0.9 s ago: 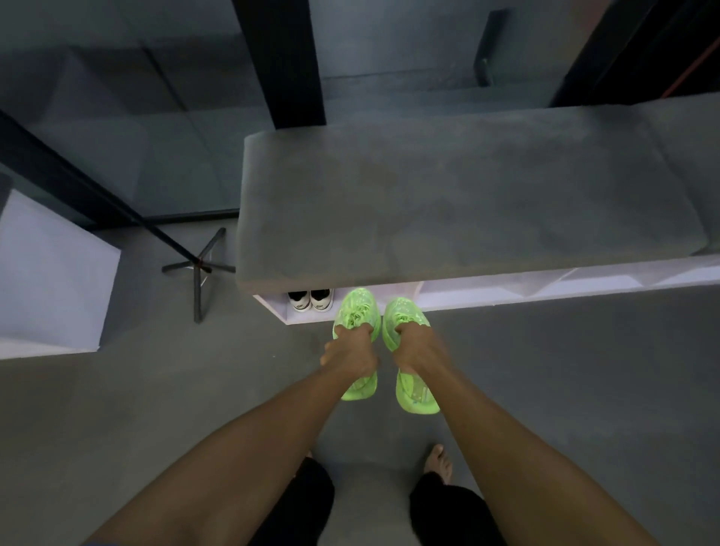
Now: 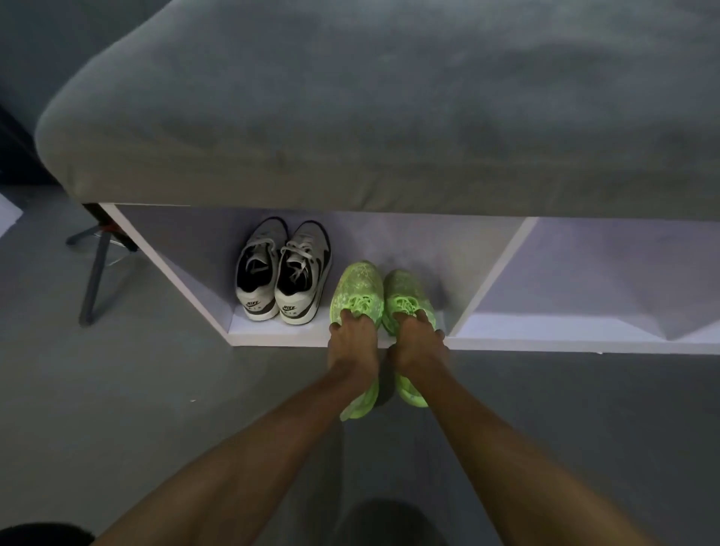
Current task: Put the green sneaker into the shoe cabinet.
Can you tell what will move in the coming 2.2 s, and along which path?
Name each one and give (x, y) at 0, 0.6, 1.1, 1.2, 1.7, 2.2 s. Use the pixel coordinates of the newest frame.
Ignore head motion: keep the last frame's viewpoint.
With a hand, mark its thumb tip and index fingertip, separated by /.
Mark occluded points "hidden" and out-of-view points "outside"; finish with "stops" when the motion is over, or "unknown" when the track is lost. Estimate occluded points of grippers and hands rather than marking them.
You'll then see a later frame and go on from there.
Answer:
neon green sneaker: (357, 338) (357, 293) (359, 279) stops
neon green sneaker: (411, 337) (398, 290) (399, 278) stops
left hand: (355, 334)/(362, 327) (364, 278)/(364, 271) (361, 263)/(364, 263) (361, 266)/(363, 264) (378, 279)/(369, 260) (378, 277)/(372, 256)
right hand: (394, 349)/(394, 320) (381, 282)/(390, 274) (382, 270)/(388, 261) (381, 272)/(388, 261) (375, 286)/(384, 258) (374, 292)/(380, 261)

